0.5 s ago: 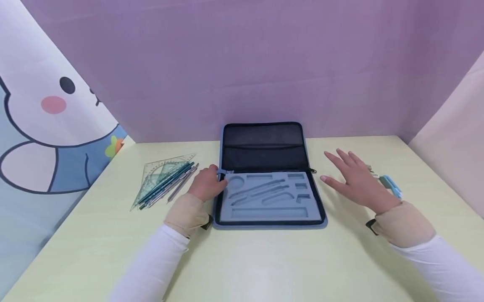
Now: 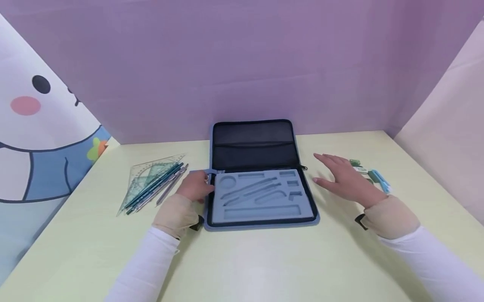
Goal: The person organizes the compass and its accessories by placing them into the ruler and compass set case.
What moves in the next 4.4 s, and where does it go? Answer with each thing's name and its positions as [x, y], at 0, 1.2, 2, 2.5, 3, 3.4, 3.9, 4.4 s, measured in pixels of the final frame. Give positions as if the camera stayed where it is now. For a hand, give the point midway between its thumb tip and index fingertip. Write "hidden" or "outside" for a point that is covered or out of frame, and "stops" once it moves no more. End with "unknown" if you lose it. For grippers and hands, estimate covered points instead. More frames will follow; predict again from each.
small clear tape roll: hidden [341, 164] [340, 164] [340, 164] [337, 163] [328, 160] [315, 159] [297, 160]
right hand: [314, 168] [336, 161] [337, 161] [338, 163] [334, 161] [325, 159] [311, 159] [293, 159]

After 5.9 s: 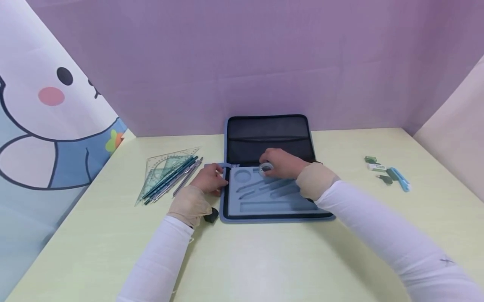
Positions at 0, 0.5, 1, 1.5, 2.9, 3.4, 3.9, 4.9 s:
small clear tape roll: [266, 169] [253, 172] [243, 175] stops
right hand: [260, 170] [247, 172] [236, 176] [235, 177] [255, 168] [288, 164] [312, 165] [368, 162]

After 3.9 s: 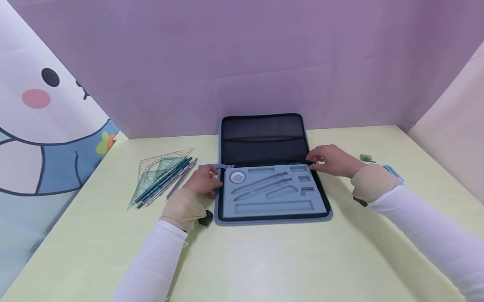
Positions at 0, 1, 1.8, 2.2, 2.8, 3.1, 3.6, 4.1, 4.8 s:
white eraser: [372, 166] [372, 166] [368, 165] [368, 163] [361, 162] [354, 162] [339, 162] [324, 165] [309, 168]
right hand: [308, 164] [364, 160] [369, 165] [370, 166] [363, 163] [356, 164] [341, 164] [326, 167] [310, 167]

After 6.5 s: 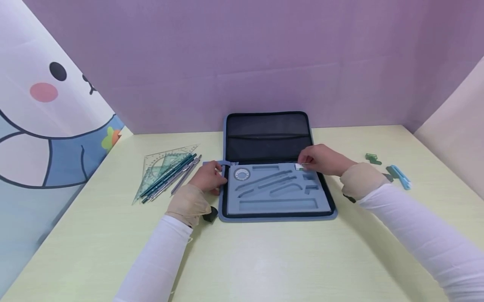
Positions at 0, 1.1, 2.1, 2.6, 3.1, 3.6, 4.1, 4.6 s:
right hand: [302, 167] [301, 167] [301, 167] [302, 168] [310, 163] [336, 157] [364, 153] [373, 153]

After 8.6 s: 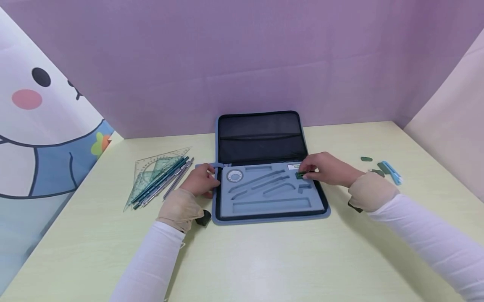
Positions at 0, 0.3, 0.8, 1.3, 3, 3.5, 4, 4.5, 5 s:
long green lead case: [383, 168] [383, 168] [383, 168] [383, 168] [383, 168] [379, 166] [376, 164] [362, 160] [328, 161]

